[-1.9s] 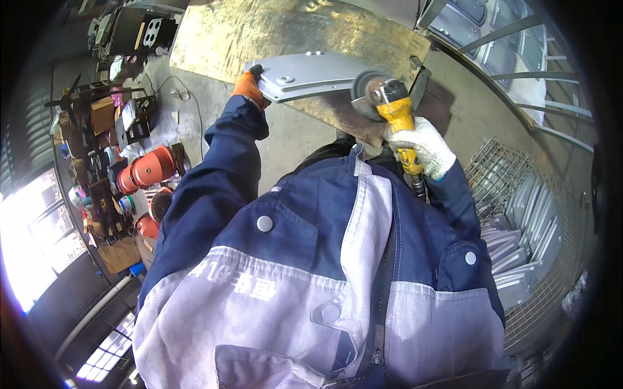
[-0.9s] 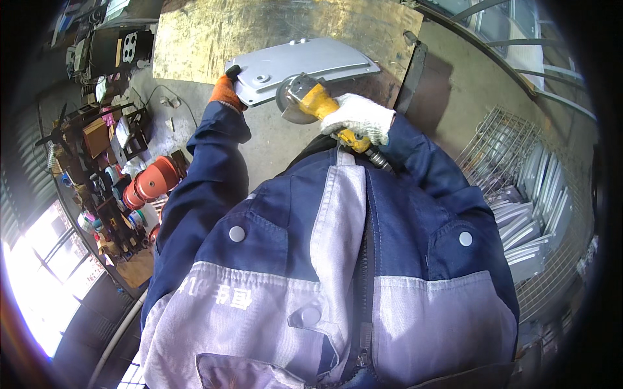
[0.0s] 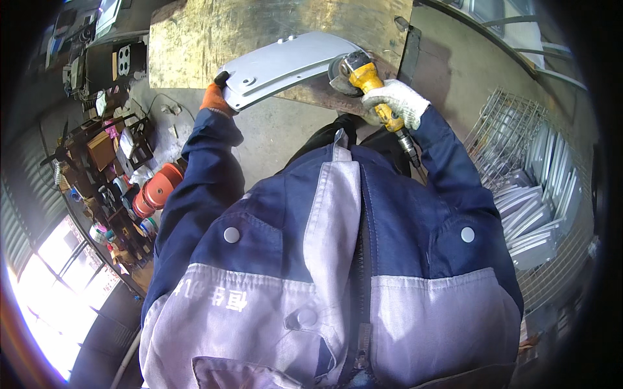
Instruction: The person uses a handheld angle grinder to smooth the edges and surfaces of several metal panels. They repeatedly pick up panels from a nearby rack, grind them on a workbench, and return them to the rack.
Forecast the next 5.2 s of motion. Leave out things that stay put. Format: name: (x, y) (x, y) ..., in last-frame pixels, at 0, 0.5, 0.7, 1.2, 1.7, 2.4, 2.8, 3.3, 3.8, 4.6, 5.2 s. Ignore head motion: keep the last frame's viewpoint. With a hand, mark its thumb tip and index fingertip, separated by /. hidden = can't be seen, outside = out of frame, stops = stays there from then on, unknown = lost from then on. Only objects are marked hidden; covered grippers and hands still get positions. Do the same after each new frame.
yellow angle grinder: (366, 80) (403, 71) (411, 78) (388, 72) (347, 48) (340, 44) (369, 72) (397, 117) (329, 48) (282, 45) (343, 32)
curved silver metal panel: (290, 66) (292, 66) (289, 75) (294, 95) (319, 113) (323, 112) (322, 113) (314, 109) (292, 92) (289, 95) (294, 91)
left hand: (222, 75)/(230, 76) (224, 75)/(234, 77) (229, 82)/(236, 84) (237, 107)/(244, 117) (266, 135)/(280, 137) (268, 135)/(286, 138) (268, 138)/(284, 141) (259, 133)/(277, 136) (246, 104)/(253, 108) (248, 108)/(253, 110) (242, 108)/(250, 112)
right hand: (363, 101)/(365, 100) (397, 86)/(398, 89) (404, 88)/(407, 93) (385, 81)/(382, 86) (347, 54)/(349, 60) (341, 49)/(347, 54) (372, 77)/(373, 85) (402, 129)/(400, 135) (333, 64)/(337, 66) (285, 59)/(291, 62) (344, 41)/(348, 46)

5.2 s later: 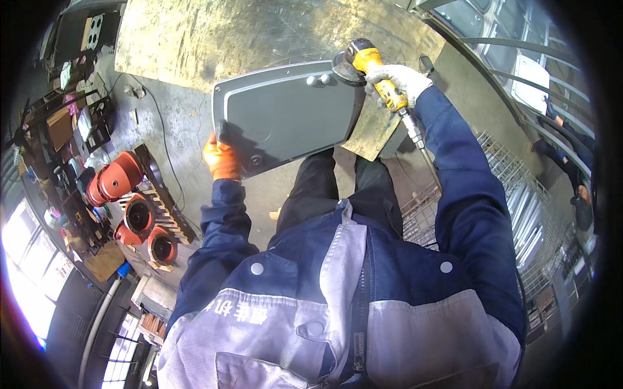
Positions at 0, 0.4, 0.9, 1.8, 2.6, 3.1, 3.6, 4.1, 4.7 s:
yellow angle grinder: (370, 64) (405, 76) (324, 39) (348, 173) (304, 136) (310, 198) (375, 204) (335, 206) (347, 192)
curved silver metal panel: (287, 115) (288, 111) (301, 107) (314, 81) (293, 135) (302, 103) (306, 115) (306, 106) (310, 105)
left hand: (222, 127)/(231, 130) (220, 121)/(230, 119) (225, 98)/(276, 100) (239, 91)/(293, 96) (215, 108)/(251, 131) (209, 104)/(262, 114) (248, 108)/(261, 112) (238, 104)/(252, 107) (236, 111)/(252, 113)
right hand: (368, 77)/(369, 81) (401, 89)/(399, 91) (328, 59)/(322, 65) (351, 207)/(348, 193) (303, 159)/(304, 152) (315, 222)/(318, 210) (373, 227)/(372, 216) (340, 236)/(341, 221) (348, 221)/(349, 208)

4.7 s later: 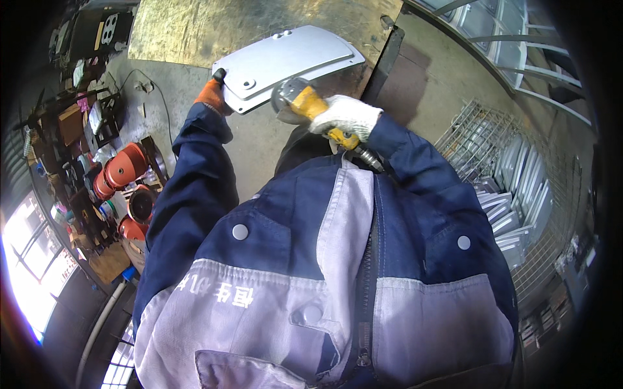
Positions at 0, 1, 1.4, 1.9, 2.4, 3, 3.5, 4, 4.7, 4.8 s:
yellow angle grinder: (310, 105) (419, 180) (391, 236) (366, 272) (334, 291) (317, 288) (322, 285) (322, 298) (389, 266) (390, 264)
curved silver metal panel: (287, 63) (213, 18) (213, 25) stops
curved gray metal panel: hidden hidden (409, 300) (409, 300) (409, 300) (405, 302) (406, 306) (408, 326) (347, 135) (341, 131)
left hand: (224, 69)/(238, 73) (187, 44)/(200, 40) (274, 85)/(273, 84) (377, 108)/(374, 113) (442, 253)/(431, 248) (402, 288)/(416, 276) (412, 286)/(412, 285) (414, 317)/(415, 314) (337, 100)/(339, 100) (326, 92)/(328, 96)
right hand: (312, 130)/(317, 126) (406, 194)/(406, 193) (390, 221)/(390, 218) (355, 274)/(356, 271) (344, 281)/(343, 278) (346, 287)/(344, 285) (353, 287)/(352, 284) (352, 289)/(352, 286) (378, 268)/(379, 265) (379, 266)/(380, 262)

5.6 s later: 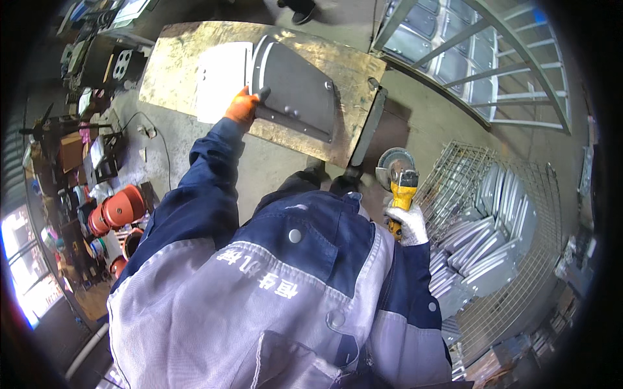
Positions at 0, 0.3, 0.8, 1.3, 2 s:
yellow angle grinder: (402, 192) (398, 150) (342, 87) (269, 88) (252, 99)
curved gray metal panel: (294, 89) (291, 106) (277, 110) (277, 138) (276, 140)
left hand: (265, 94)/(265, 89) (255, 125)/(253, 111) (231, 115)/(235, 121) (237, 156)/(240, 157) (237, 156)/(242, 156)
right hand: (389, 210)/(390, 202) (390, 166)/(387, 163) (338, 103)/(339, 104) (270, 100)/(275, 104) (251, 109)/(256, 112)

